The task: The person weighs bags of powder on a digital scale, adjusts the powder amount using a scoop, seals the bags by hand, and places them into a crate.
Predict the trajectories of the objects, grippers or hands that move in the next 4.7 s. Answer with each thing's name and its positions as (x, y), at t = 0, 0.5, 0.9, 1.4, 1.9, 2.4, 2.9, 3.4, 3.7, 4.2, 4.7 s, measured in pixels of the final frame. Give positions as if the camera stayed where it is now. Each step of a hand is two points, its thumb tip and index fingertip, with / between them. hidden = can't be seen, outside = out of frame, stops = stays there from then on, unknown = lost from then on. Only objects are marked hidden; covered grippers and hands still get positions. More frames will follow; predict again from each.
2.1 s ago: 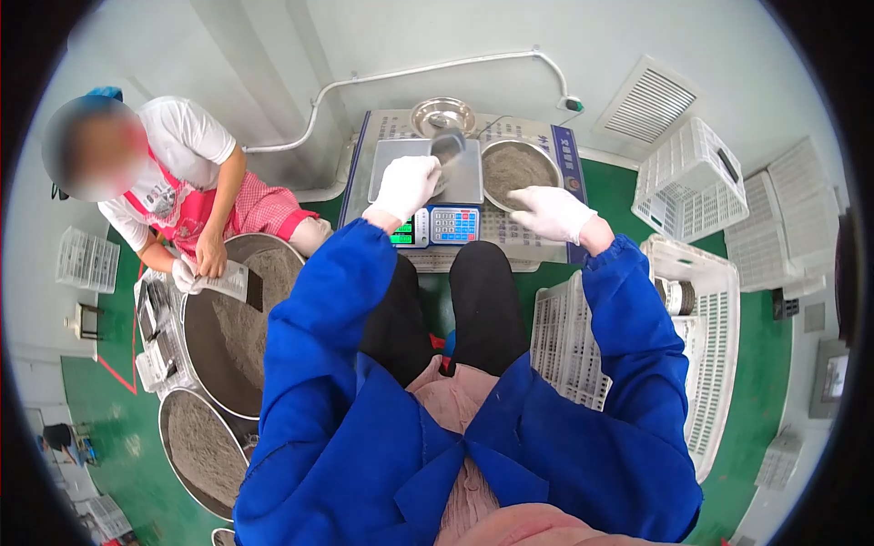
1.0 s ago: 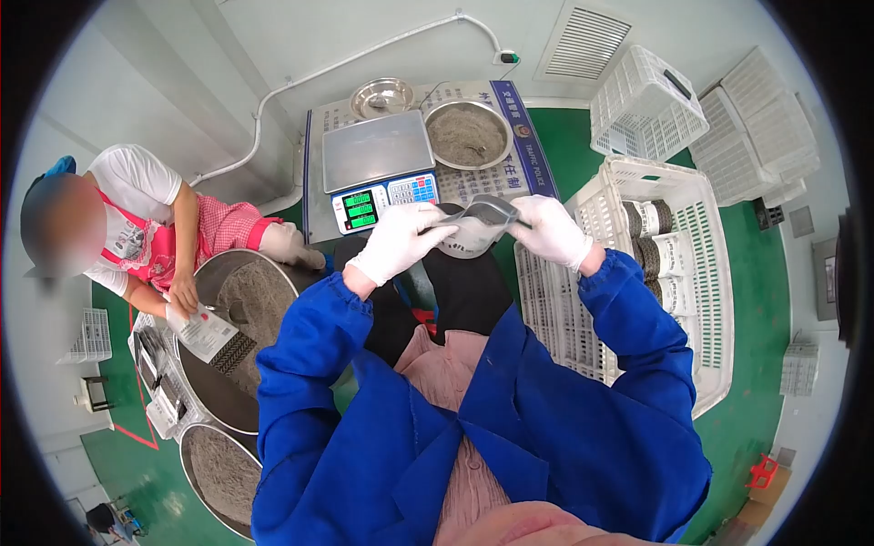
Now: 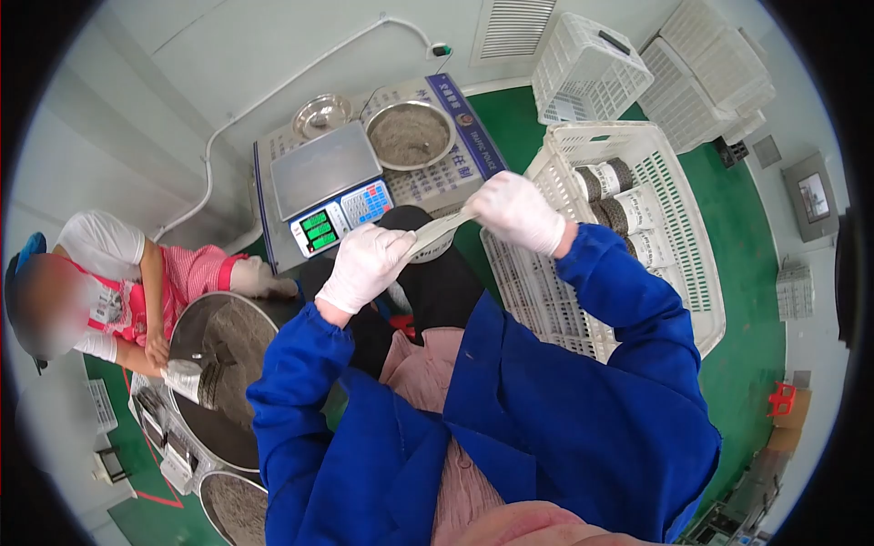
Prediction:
white printed powder pouch: (433, 242) (444, 243) (625, 142) (617, 173) (608, 175) (600, 176) (599, 175) hidden hidden hidden hidden
left hand: (408, 253)/(414, 240) (429, 227)/(431, 221) (353, 220)/(357, 220) (383, 271)/(384, 267) (395, 293)/(397, 288) (384, 311)/(401, 316) (388, 309)/(400, 310) (412, 307)/(413, 307) (417, 302)/(418, 299) (409, 302)/(408, 297) (411, 304)/(410, 299)
right hand: (477, 219)/(475, 214) (472, 220)/(482, 215) (682, 131)/(674, 129) (653, 163)/(665, 164) (606, 163)/(628, 162) (592, 164)/(616, 160) (598, 174)/(620, 170) (590, 145)/(601, 126) (401, 184)/(379, 157) (355, 309)/(349, 303) (383, 297)/(381, 307)

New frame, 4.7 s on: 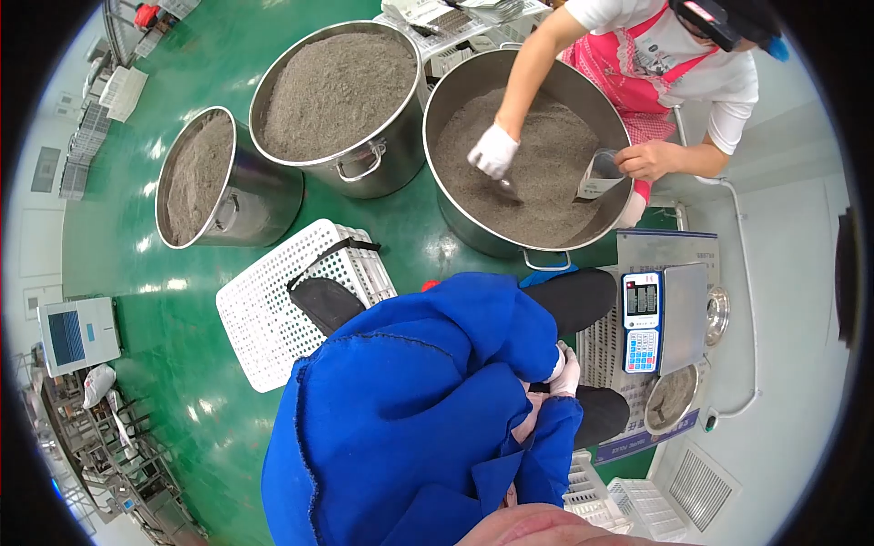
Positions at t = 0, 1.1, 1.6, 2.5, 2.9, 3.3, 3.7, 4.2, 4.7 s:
metal scoop: (661, 411) (661, 411) (661, 411) (661, 411) (662, 405) (681, 408) (675, 416) (678, 421) (752, 334)
left hand: (553, 372)/(557, 371) (543, 374)/(547, 373) (541, 376)/(546, 375) (551, 390)/(549, 382) (555, 387)/(553, 381) (555, 377)/(553, 375) stops
right hand: (568, 347)/(559, 340) (573, 350)/(567, 339) (574, 352)/(568, 344) (652, 415)/(662, 423) (663, 413)/(667, 412) (684, 422)/(687, 417) (683, 429)/(681, 425) (682, 453)/(682, 441) (774, 369)/(767, 357)

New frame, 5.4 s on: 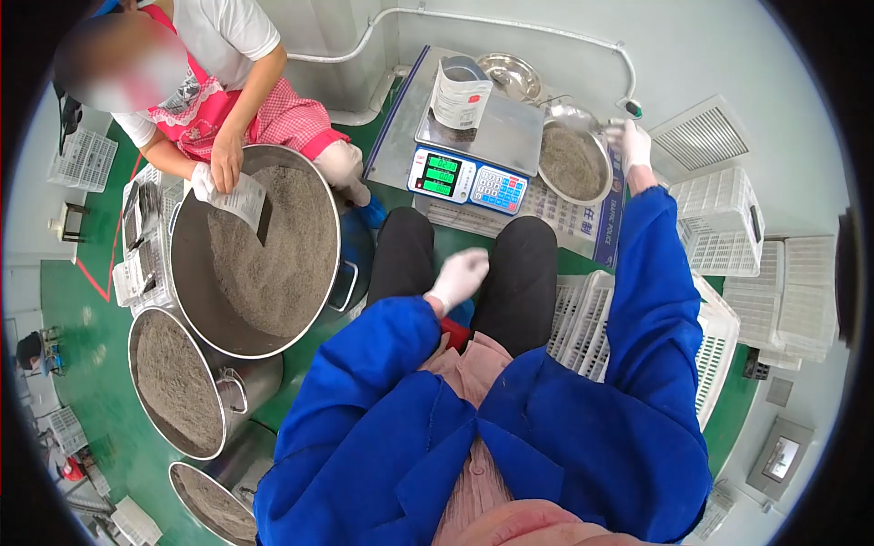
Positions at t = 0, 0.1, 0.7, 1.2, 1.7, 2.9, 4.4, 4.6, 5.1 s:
white printed powder pouch: (460, 97) (460, 97) (469, 94) (566, 278) (572, 309) (558, 305) (568, 337) (599, 347) (720, 421)
metal scoop: (580, 123) (587, 159) (579, 181) stops
left hand: (484, 263)/(484, 256) (481, 208)/(480, 197) (500, 105)/(483, 105) (554, 280)/(562, 274) (560, 310)/(573, 307) (537, 302)/(542, 293) (561, 334)/(574, 328) (568, 314)/(591, 315) (484, 239)/(486, 242)
right hand: (625, 120)/(607, 121) (615, 144)/(607, 151) (603, 195)/(605, 182) (642, 255)/(634, 233) (608, 331)/(609, 317) (597, 320)/(598, 312) (586, 345)/(592, 340) (631, 363)/(637, 359) (739, 453)/(737, 443)

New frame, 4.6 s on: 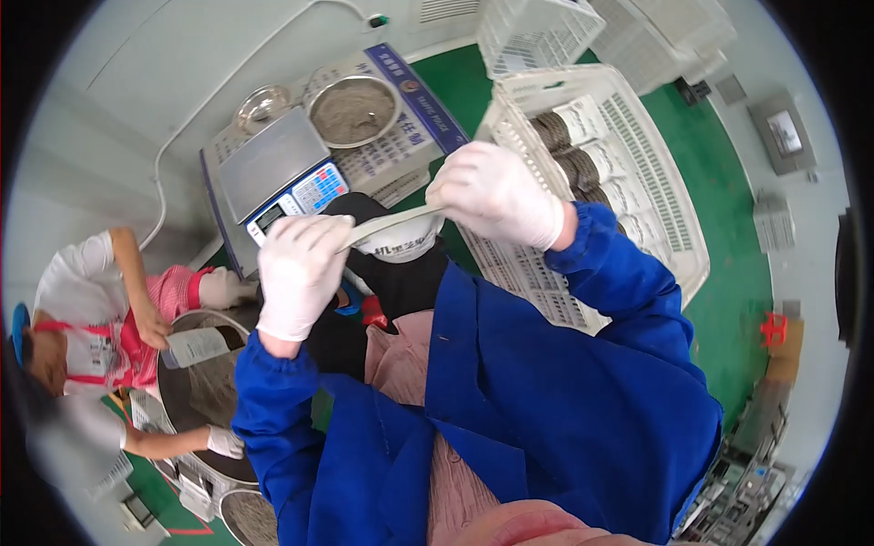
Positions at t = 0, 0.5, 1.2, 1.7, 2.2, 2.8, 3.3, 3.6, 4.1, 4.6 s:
white printed powder pouch: (397, 233) (658, 153) (628, 234) (627, 230) hidden hidden hidden hidden hidden hidden
left hand: (342, 242)/(351, 225) (323, 238)/(329, 237) (334, 252)/(341, 254) (335, 244)/(342, 244) (328, 247)/(335, 245) (330, 278)/(334, 274) (342, 272)/(347, 271) (345, 269)/(351, 270) (378, 283)/(373, 281) (388, 286)/(382, 282)
right hand: (451, 210)/(443, 204) (710, 159)/(699, 153) (602, 238)/(618, 224) (614, 284)/(627, 268) (624, 224)/(635, 215) (318, 264)/(307, 237) (351, 281)/(351, 285) (350, 278)/(351, 285) (341, 274)/(341, 279) (342, 283)/(342, 287)

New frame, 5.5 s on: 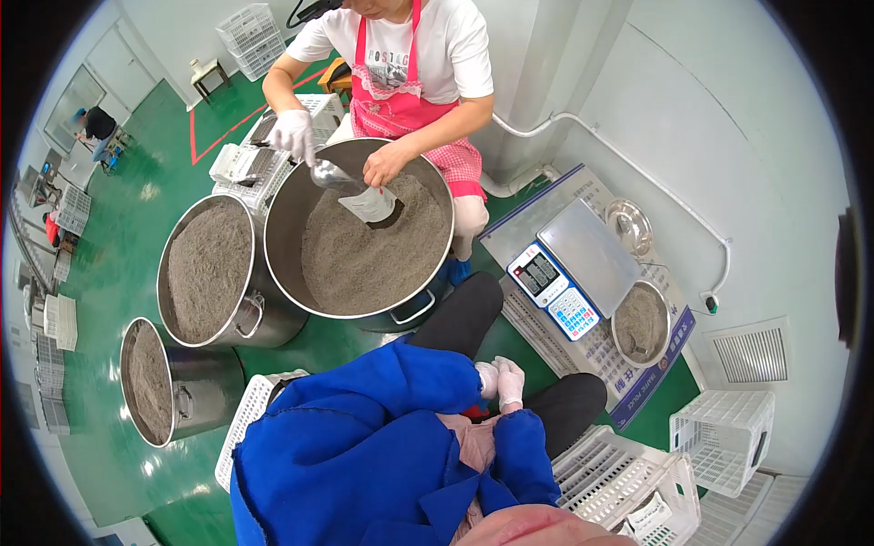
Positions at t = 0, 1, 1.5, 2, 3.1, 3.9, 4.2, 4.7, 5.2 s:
metal scoop: (635, 341) (635, 341) (633, 339) (661, 330) (614, 201) (624, 206) (640, 224) (659, 322) (642, 341)
left hand: (494, 388)/(496, 382) (503, 388)/(503, 377) stops
right hand: (502, 360)/(496, 357) (611, 365)/(629, 357) (646, 337)/(645, 334) (678, 332)/(675, 330) (629, 188)/(621, 197) (671, 203)/(656, 204) (687, 241)/(673, 236) (687, 320)/(683, 320) (665, 349)/(658, 345)

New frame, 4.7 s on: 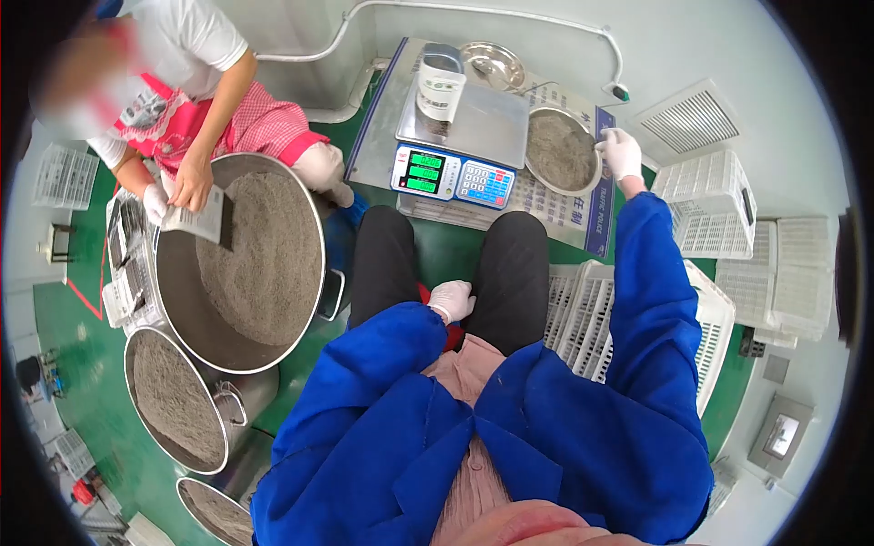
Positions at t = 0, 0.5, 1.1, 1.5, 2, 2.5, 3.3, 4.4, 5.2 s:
white printed powder pouch: (440, 89) (440, 89) (440, 89) (440, 89) (440, 89) (446, 88) (575, 279) (559, 321) (587, 334)
metal scoop: (579, 143) (573, 167) (549, 60) (446, 50) (578, 139) (586, 172) (588, 189) stops
left hand: (473, 299)/(465, 293) (473, 299)/(463, 294) (473, 300)/(464, 295) (472, 299)/(463, 295) (471, 253)/(466, 237) (480, 84)/(456, 83) (562, 295)/(576, 291) (553, 325)/(565, 321) (580, 315)/(594, 314)
right hand: (609, 130)/(604, 131) (601, 165)/(591, 165) (613, 68)/(594, 66) (477, 19)/(480, 23) (601, 121)/(596, 130) (605, 182)/(609, 166) (624, 294)/(621, 272) (590, 343)/(591, 333) (637, 358)/(644, 360)

